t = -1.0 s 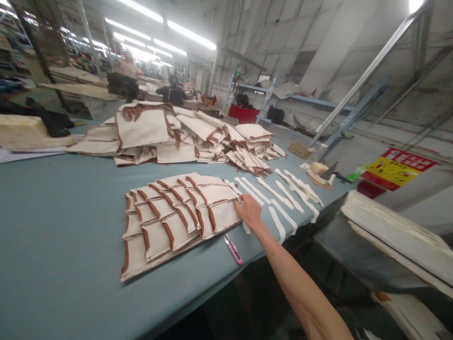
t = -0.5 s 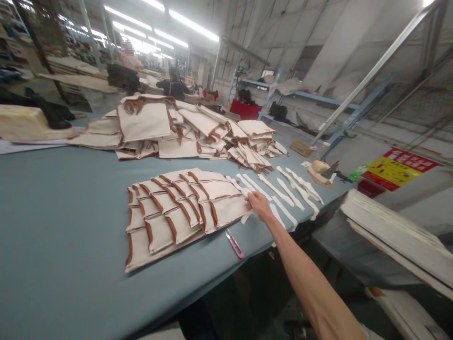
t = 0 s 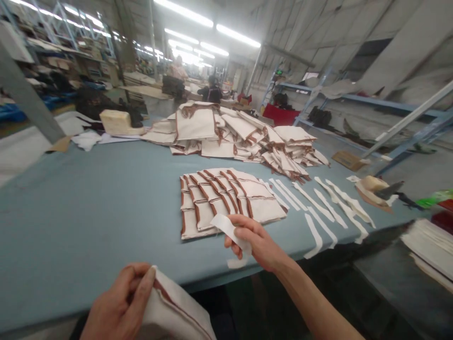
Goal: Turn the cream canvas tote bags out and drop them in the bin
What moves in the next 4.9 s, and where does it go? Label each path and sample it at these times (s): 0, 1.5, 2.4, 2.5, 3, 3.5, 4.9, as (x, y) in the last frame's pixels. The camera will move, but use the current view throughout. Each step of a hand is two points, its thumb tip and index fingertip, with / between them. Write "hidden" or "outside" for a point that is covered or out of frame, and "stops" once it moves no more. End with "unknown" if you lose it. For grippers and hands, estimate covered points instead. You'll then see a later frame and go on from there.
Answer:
cream canvas tote bag with brown trim: (177, 312) outside outside outside outside outside outside
white fabric strip: (229, 231) (151, 314) (159, 324) outside outside outside outside
left hand: (147, 270)/(146, 271) outside (79, 334)/outside (83, 335)/outside outside outside outside
right hand: (232, 231)/(224, 223) (123, 332)/outside (143, 318)/(154, 335) outside outside outside outside

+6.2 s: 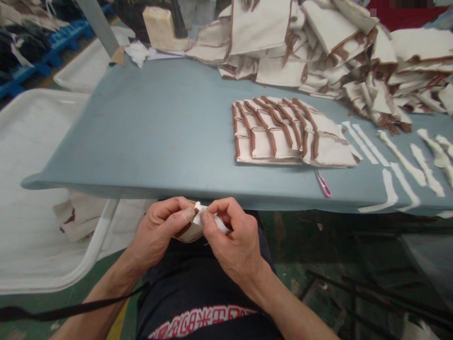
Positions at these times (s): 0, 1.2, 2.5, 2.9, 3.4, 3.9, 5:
cream canvas tote bag with brown trim: (190, 232) (199, 239) (194, 263) (192, 270) (209, 253) (214, 256) (210, 248)
white fabric strip: (211, 220) (211, 216) (216, 282) (210, 289) (218, 278) (219, 273) (211, 278)
left hand: (195, 211)/(194, 223) (196, 220)/(197, 223) (195, 239)/(200, 249) (199, 241)/(194, 258) (199, 232)/(204, 242) (198, 234)/(199, 235) (192, 230)/(211, 229)
right hand: (204, 214)/(206, 218) (197, 212)/(207, 218) (179, 268)/(184, 213) (179, 263)/(225, 234) (214, 234)/(227, 233) (212, 228)/(230, 234) (207, 228)/(209, 229)

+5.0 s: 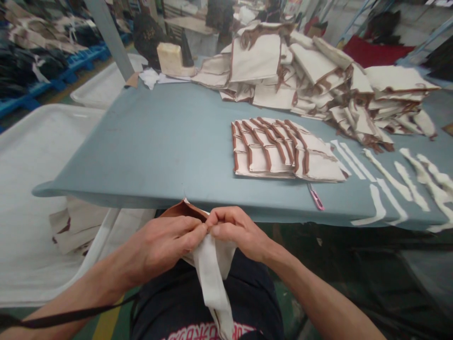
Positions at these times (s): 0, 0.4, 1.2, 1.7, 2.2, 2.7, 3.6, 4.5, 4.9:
cream canvas tote bag with brown trim: (211, 253) (208, 255) (210, 261) (209, 262) (209, 258) (211, 262) (212, 269) (207, 274) (207, 264)
white fabric strip: (212, 281) (214, 280) (210, 290) (209, 288) (205, 279) (203, 284) (200, 298) (201, 307) (208, 294)
left hand: (195, 236)/(212, 236) (200, 235)/(212, 231) (215, 240)/(192, 248) (208, 233)/(182, 250) (204, 224)/(184, 245) (204, 234)/(193, 249) (207, 241)/(183, 265) (201, 250)/(182, 265) (201, 243)/(196, 258)
right hand: (209, 234)/(210, 236) (213, 238)/(216, 239) (210, 241)/(217, 247) (202, 242)/(215, 250) (209, 224)/(223, 241) (215, 213)/(219, 243) (201, 255)/(219, 258) (194, 253)/(221, 256) (212, 238)/(222, 253)

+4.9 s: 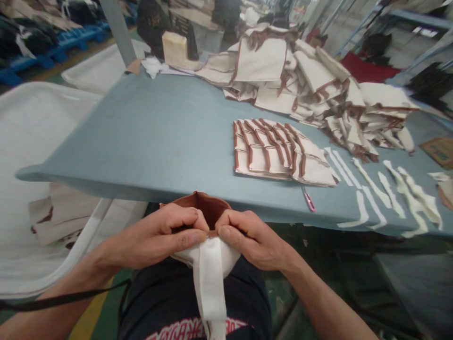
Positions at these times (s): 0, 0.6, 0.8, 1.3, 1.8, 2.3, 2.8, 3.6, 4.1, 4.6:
cream canvas tote bag with brown trim: (211, 255) (212, 253) (219, 253) (225, 246) (223, 251) (214, 252) (210, 253) (211, 251) (210, 251) (209, 254)
white fabric strip: (212, 283) (235, 275) (250, 266) (259, 241) hidden hidden hidden hidden hidden hidden
left hand: (206, 235)/(199, 249) (211, 221)/(187, 235) (210, 204)/(198, 233) (217, 222)/(217, 229) (225, 220)/(218, 228) (213, 214)/(215, 224) (205, 214)/(208, 219) (207, 216)/(205, 227) (208, 218)/(202, 230) (203, 217)/(197, 230)
right hand: (217, 230)/(225, 245) (226, 228)/(243, 245) (239, 217)/(251, 237) (248, 206)/(241, 213) (227, 218)/(232, 221) (220, 215)/(223, 218) (212, 218)/(216, 222) (219, 213)/(217, 220) stops

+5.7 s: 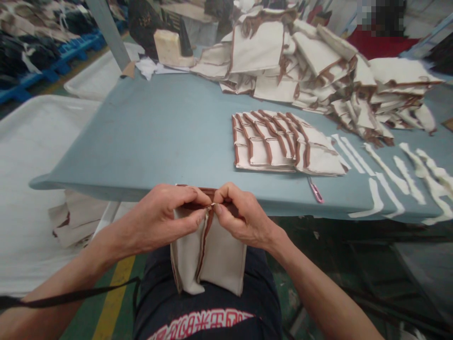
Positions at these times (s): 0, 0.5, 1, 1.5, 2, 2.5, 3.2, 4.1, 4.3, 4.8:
cream canvas tote bag with brown trim: (208, 247) (206, 248) (209, 248) (211, 246) (211, 248) (210, 252) (205, 263) (215, 271) (211, 269) (208, 265)
white fabric strip: hidden hidden hidden (253, 238) (255, 242) (250, 247) (242, 254) (255, 253) (257, 253) hidden
left hand: (204, 210)/(212, 214) (201, 209)/(207, 214) (202, 209)/(211, 213) (200, 215)/(215, 220) (195, 216)/(211, 222) (199, 218)/(206, 222) (213, 223)/(193, 235) (219, 224)/(213, 239) (214, 224)/(203, 235) (196, 178)/(186, 207)
right hand: (217, 211)/(220, 211) (213, 209)/(215, 211) (214, 215)/(215, 215) (218, 211)/(222, 218) (214, 216)/(216, 217) (215, 218)/(213, 224) (203, 228)/(222, 228) (223, 226)/(231, 230) (220, 227)/(223, 232) (227, 203)/(248, 214)

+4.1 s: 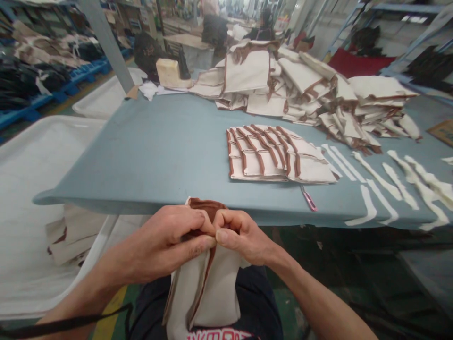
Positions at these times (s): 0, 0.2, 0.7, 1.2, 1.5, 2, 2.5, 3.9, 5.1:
cream canvas tote bag with brown trim: (205, 279) (201, 276) (198, 272) (210, 262) (209, 260) (203, 258) (198, 266) (196, 265) (192, 263)
left hand: (210, 233)/(205, 248) (206, 234)/(195, 244) (187, 192)/(181, 219) (202, 226)/(206, 231) (202, 225)/(208, 229) (193, 222)/(195, 232) (192, 227)/(194, 240) (190, 223)/(190, 233) (186, 223)/(198, 227)
right hand: (211, 235)/(222, 239) (208, 236)/(215, 241) (215, 214)/(236, 224) (227, 205)/(236, 215) (222, 204)/(226, 213) (220, 214)/(210, 216) (201, 223)/(198, 233) (203, 222)/(202, 226) (202, 225)/(201, 228)

